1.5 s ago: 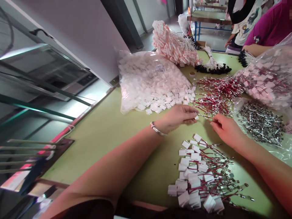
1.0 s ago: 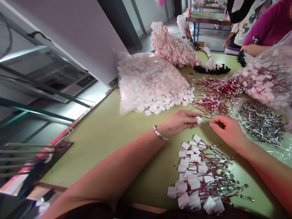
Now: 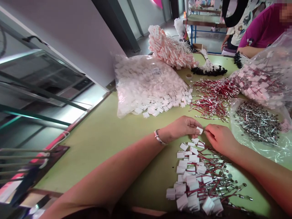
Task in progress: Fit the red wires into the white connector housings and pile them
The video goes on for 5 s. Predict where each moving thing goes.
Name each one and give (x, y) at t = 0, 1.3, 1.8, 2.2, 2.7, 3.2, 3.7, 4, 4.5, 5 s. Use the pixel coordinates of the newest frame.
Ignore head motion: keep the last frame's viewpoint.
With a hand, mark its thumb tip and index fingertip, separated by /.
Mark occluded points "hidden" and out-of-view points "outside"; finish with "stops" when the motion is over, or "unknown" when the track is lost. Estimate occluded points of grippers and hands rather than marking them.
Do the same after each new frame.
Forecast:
white connector housing: (200, 130) (194, 141) stops
white connector housing: hidden hidden (184, 111) (191, 118) (197, 121) (200, 124) (202, 131) (192, 142) (199, 148) (199, 148)
red wire with metal ends: hidden (202, 129) (207, 125) (208, 123) (208, 123) (207, 124) (206, 131) (205, 152) (208, 151) (208, 151)
left hand: (203, 134)/(203, 132) (184, 107)/(183, 107) (181, 110)/(189, 107) (191, 117)/(190, 120) (197, 123)/(199, 121) (202, 127)/(203, 124) (203, 133)/(204, 131) (203, 148)/(201, 151) (210, 114)/(210, 113) (210, 110)/(209, 112)
right hand: (207, 131)/(207, 135) (207, 127)/(206, 130) (211, 127)/(209, 129) (211, 125)/(209, 128) (213, 124)/(211, 127) (212, 125)/(212, 130) (209, 132)/(210, 137) (240, 116)/(240, 121) (237, 120)/(236, 120) (241, 110)/(239, 110)

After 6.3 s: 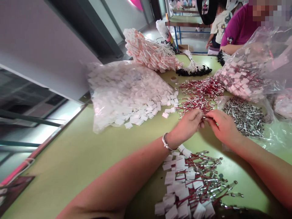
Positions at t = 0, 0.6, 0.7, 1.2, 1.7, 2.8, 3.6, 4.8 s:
red wire with metal ends: (203, 118) (205, 118) (205, 117) (206, 124) (196, 144) stops
red wire with metal ends: hidden hidden hidden hidden hidden (205, 124) (196, 140) (196, 140)
left hand: (201, 113)/(200, 121) (205, 119)/(204, 126) (204, 119)/(203, 125) (204, 124)/(202, 127) (202, 129)/(194, 136) (204, 125)/(204, 129) (198, 115)/(196, 119) (204, 116)/(204, 119)
right hand: (208, 119)/(203, 120) (210, 119)/(205, 120) (210, 118)/(206, 120) (208, 125)/(212, 131) (231, 114)/(230, 116) (209, 125)/(211, 129) (225, 121)/(229, 122) (213, 115)/(211, 116)

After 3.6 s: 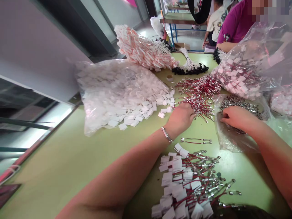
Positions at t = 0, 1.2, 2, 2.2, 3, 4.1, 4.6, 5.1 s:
red wire with metal ends: hidden (201, 113) (203, 124) (193, 138) stops
red wire with metal ends: hidden hidden hidden hidden (190, 104) (201, 115) (199, 124) (194, 131)
left hand: (195, 113)/(193, 118) (201, 115)/(201, 118) (202, 122)/(202, 125) (194, 111)/(195, 112) (190, 100)/(187, 101) (200, 116)/(201, 124) (197, 121)/(196, 123) (195, 115)/(194, 119)
right hand: (222, 119)/(227, 121) (210, 114)/(208, 115) (205, 127)/(208, 133) (207, 125)/(209, 129) (230, 107)/(229, 109) (208, 115)/(204, 117) (206, 125)/(203, 129) unknown

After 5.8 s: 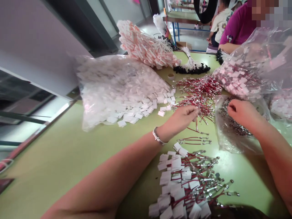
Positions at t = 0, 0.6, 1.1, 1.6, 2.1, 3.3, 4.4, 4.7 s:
red wire with metal ends: (197, 120) (204, 118) (204, 119) (203, 123) (194, 131) stops
red wire with metal ends: hidden hidden hidden hidden hidden (188, 108) (201, 121) (198, 126)
left hand: (198, 111)/(196, 120) (204, 118)/(202, 126) (202, 118)/(200, 127) (199, 119)/(199, 124) (190, 118)/(191, 122) (182, 107)/(187, 108) (201, 126)/(202, 122) (191, 142)/(201, 120)
right hand: (228, 109)/(228, 113) (209, 115)/(208, 119) (208, 118)/(208, 121) (205, 125)/(208, 130) (233, 114)/(236, 117) (204, 119)/(203, 123) (207, 123)/(208, 128) (211, 124)/(213, 127)

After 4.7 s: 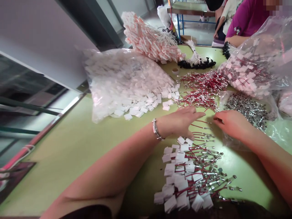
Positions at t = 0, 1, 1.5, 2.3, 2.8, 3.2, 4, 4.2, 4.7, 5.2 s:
red wire with metal ends: (198, 126) hidden hidden hidden hidden hidden (197, 122) (198, 124) (198, 127) (213, 136)
red wire with metal ends: (202, 121) (196, 120) (197, 121) (198, 125) (203, 127) (200, 129) hidden hidden hidden hidden
white connector housing: hidden hidden (166, 104) (191, 121) (197, 124) (196, 127) (182, 140) stops
white connector housing: hidden hidden hidden hidden hidden hidden hidden (175, 109) (191, 121) (195, 122)
left hand: (194, 137)/(205, 116) (163, 104)/(162, 109) (169, 107)/(166, 103) (191, 117)/(193, 120) (197, 126)/(199, 124) (197, 129)/(197, 129) (165, 108)/(166, 108) (178, 111)/(175, 112) (191, 120)/(193, 117) (194, 124)/(197, 122)
right hand: (215, 120)/(217, 124) (201, 124)/(201, 125) (202, 125)/(201, 125) (201, 127)/(203, 130) (201, 129)/(208, 134) (199, 130)/(204, 135) (201, 123)/(200, 126) (201, 126)/(201, 129) (198, 128)/(202, 134) (199, 129)/(205, 133)

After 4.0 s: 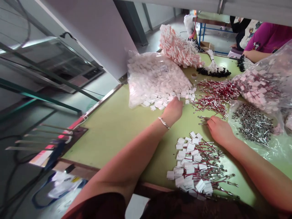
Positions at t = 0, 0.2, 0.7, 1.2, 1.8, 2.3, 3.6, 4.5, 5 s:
red wire with metal ends: (206, 123) (208, 124) (208, 126) (219, 136) (218, 134) (216, 134) hidden hidden hidden
white connector housing: hidden (191, 109) (203, 121) (206, 122) (205, 122) (204, 121) (195, 142) stops
white connector housing: hidden hidden hidden hidden hidden hidden (185, 109) (201, 118) (198, 114)
left hand: (181, 107)/(182, 107) (192, 111)/(190, 112) (203, 120)/(204, 118) (205, 123)/(208, 122) (206, 122)/(206, 121) (206, 122)/(205, 120) (187, 111)/(187, 108) (201, 117)/(201, 116) (199, 114)/(198, 113)
right hand: (209, 125)/(208, 127) (210, 127)/(209, 129) (208, 127)/(210, 133) (209, 129)/(213, 133) (209, 128)/(213, 133) (209, 126)/(213, 132) (209, 121)/(208, 121) (208, 124)/(207, 129) (209, 124)/(208, 129)

